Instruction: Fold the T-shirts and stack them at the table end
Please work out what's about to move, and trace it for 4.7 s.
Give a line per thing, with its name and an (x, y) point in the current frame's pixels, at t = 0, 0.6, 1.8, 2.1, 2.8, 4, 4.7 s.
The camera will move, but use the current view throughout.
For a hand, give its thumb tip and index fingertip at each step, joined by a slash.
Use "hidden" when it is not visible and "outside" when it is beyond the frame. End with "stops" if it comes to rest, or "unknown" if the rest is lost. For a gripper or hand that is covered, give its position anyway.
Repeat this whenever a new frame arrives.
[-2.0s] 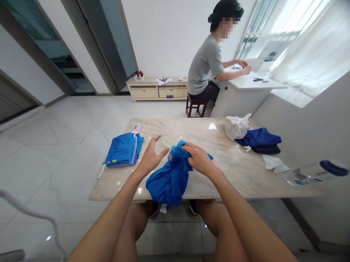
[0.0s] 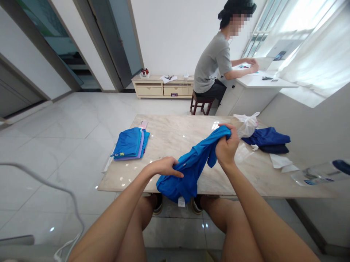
bright blue T-shirt with white print: (189, 170) (185, 159) (175, 168) (177, 164) (186, 162) (180, 226) (190, 210)
left hand: (184, 178)/(175, 176) (154, 137)/(152, 134) (161, 138)/(157, 148) (153, 146)/(148, 148) (167, 160)/(160, 158) (61, 206)/(56, 211) (79, 191)/(88, 190)
right hand: (221, 135)/(218, 126) (213, 141)/(208, 140) (176, 157)/(177, 158) (194, 140)/(193, 144) (212, 132)/(209, 135) (325, 152)/(307, 156) (297, 179)/(284, 168)

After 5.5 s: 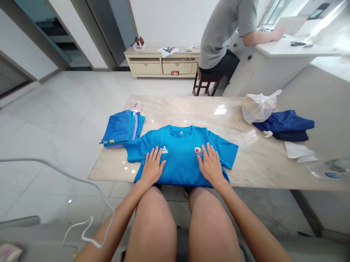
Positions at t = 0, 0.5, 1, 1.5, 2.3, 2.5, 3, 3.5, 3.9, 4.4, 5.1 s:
bright blue T-shirt with white print: (182, 157) (183, 156) (182, 151) (182, 150) (181, 133) (182, 133) (182, 137) (181, 142) stops
left hand: (164, 160)/(162, 149) (167, 141)/(165, 132) (167, 136)/(165, 127) (164, 149)/(162, 140) (166, 120)/(164, 114) (165, 121)/(164, 115) (147, 169)/(147, 158) (141, 174)/(145, 165) (140, 176)/(143, 173) (158, 161)/(157, 149) (158, 164)/(157, 152)
right hand: (200, 156)/(202, 146) (199, 139)/(204, 131) (198, 132)/(202, 125) (201, 153)/(204, 143) (196, 121)/(200, 115) (196, 121)/(200, 116) (216, 171)/(214, 161) (230, 182)/(217, 170) (231, 183)/(218, 172) (206, 161)/(208, 150) (207, 165)/(211, 154)

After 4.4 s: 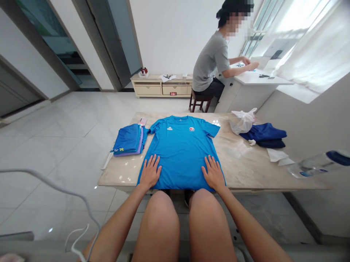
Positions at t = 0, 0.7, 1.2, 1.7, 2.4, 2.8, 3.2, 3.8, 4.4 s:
bright blue T-shirt with white print: (181, 151) (181, 151) (183, 154) (186, 158) (187, 156) (188, 159) (190, 164) stops
left hand: (161, 165)/(160, 156) (161, 168)/(160, 158) (156, 178)/(158, 171) (154, 173)/(158, 176) (169, 158)/(169, 148) (166, 169)/(164, 158) (154, 163)/(155, 159) (154, 144)/(153, 143) (154, 145)/(147, 145)
right hand: (203, 165)/(204, 156) (205, 169)/(207, 159) (213, 180)/(212, 171) (217, 179)/(217, 177) (204, 159)/(205, 151) (208, 172)/(209, 162) (216, 173)/(217, 176) (215, 165)/(216, 170) (215, 165)/(215, 169)

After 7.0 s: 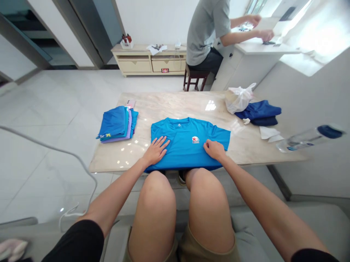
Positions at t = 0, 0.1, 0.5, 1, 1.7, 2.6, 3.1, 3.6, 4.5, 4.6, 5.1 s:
bright blue T-shirt with white print: (185, 145) (181, 145) (182, 145) (184, 145) (180, 145) (180, 147) (180, 148) (179, 147) (175, 129) stops
right hand: (205, 143)/(206, 146) (211, 138)/(212, 142) (222, 135)/(225, 138) (221, 134)/(224, 136) (201, 135)/(197, 133) (209, 128)/(208, 127) (199, 131)/(203, 129) (199, 129)/(201, 126) (207, 132)/(206, 133) (208, 138)/(205, 137) (201, 140)/(197, 141)

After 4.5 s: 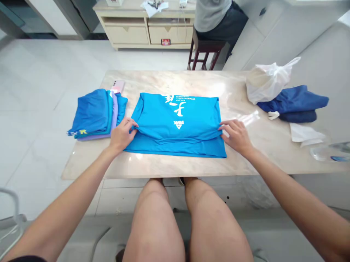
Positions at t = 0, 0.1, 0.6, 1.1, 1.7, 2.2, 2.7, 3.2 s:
bright blue T-shirt with white print: (177, 125) (177, 126) (175, 127) (175, 135) (175, 135) (175, 135) (175, 130) (173, 128)
left hand: (136, 127)/(137, 127) (136, 133)/(140, 130) (137, 132)/(142, 133) (161, 253)/(173, 226) outside outside/(166, 248) (195, 165)/(200, 161) (211, 161)/(206, 151)
right hand: (221, 130)/(219, 131) (220, 138)/(216, 136) (212, 141)/(206, 141) (238, 237)/(214, 205) outside outside/(244, 220) (217, 131)/(217, 134) (210, 140)/(215, 142)

